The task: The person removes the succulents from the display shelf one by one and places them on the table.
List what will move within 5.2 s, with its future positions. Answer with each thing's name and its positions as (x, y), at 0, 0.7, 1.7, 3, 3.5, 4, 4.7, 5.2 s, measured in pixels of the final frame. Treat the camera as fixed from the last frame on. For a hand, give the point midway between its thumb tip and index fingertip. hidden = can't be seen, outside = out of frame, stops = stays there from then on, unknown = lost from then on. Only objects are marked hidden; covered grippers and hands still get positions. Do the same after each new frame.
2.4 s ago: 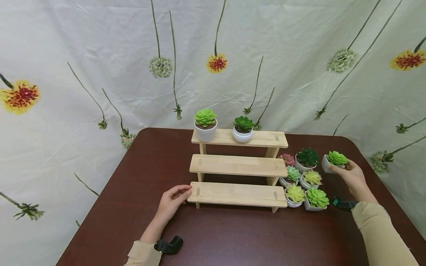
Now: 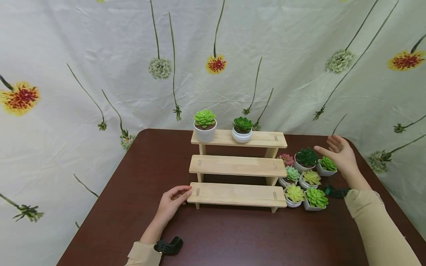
dark green succulent in ribbed white pot: (242, 131) (242, 131) (242, 131) (245, 131) (259, 135) (278, 142) (299, 154) (317, 162)
right hand: (318, 140) (289, 128) (248, 128) (237, 130) (252, 134) (270, 142) (291, 154) (310, 165)

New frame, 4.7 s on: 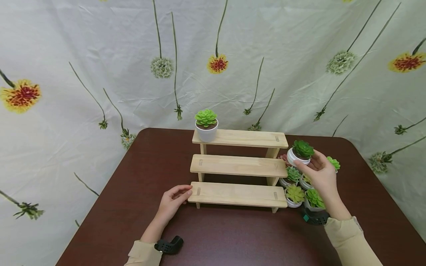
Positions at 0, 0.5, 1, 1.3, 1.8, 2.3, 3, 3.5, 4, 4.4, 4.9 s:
dark green succulent in ribbed white pot: (300, 154) (318, 163) (329, 169) (335, 173) (341, 180) (339, 183) (334, 183) stops
right hand: (292, 155) (311, 165) (321, 171) (327, 174) (332, 180) (330, 185) (326, 183) (332, 180) (337, 170) (329, 159) (313, 146)

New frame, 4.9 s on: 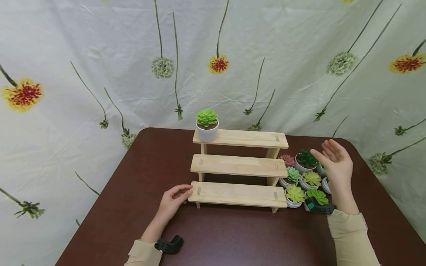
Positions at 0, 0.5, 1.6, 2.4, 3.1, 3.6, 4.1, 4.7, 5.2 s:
bright green succulent in large round white pot: (207, 126) (207, 126) (207, 126) (207, 126) (207, 125) (209, 125) (222, 126) (245, 139) (263, 149)
right hand: (314, 147) (289, 134) (234, 129) (209, 126) (200, 125) (203, 125) (216, 127) (238, 140) (256, 149)

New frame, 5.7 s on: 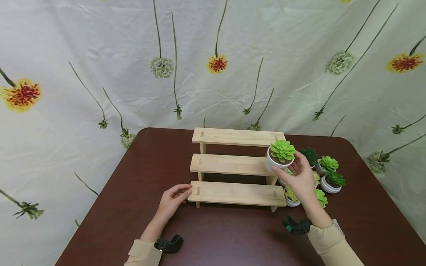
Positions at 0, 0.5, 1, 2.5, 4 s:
bright green succulent in large round white pot: (280, 157) (297, 167) (315, 173) (348, 195) (341, 198)
right hand: (273, 157) (291, 169) (308, 176) (340, 196) (341, 196)

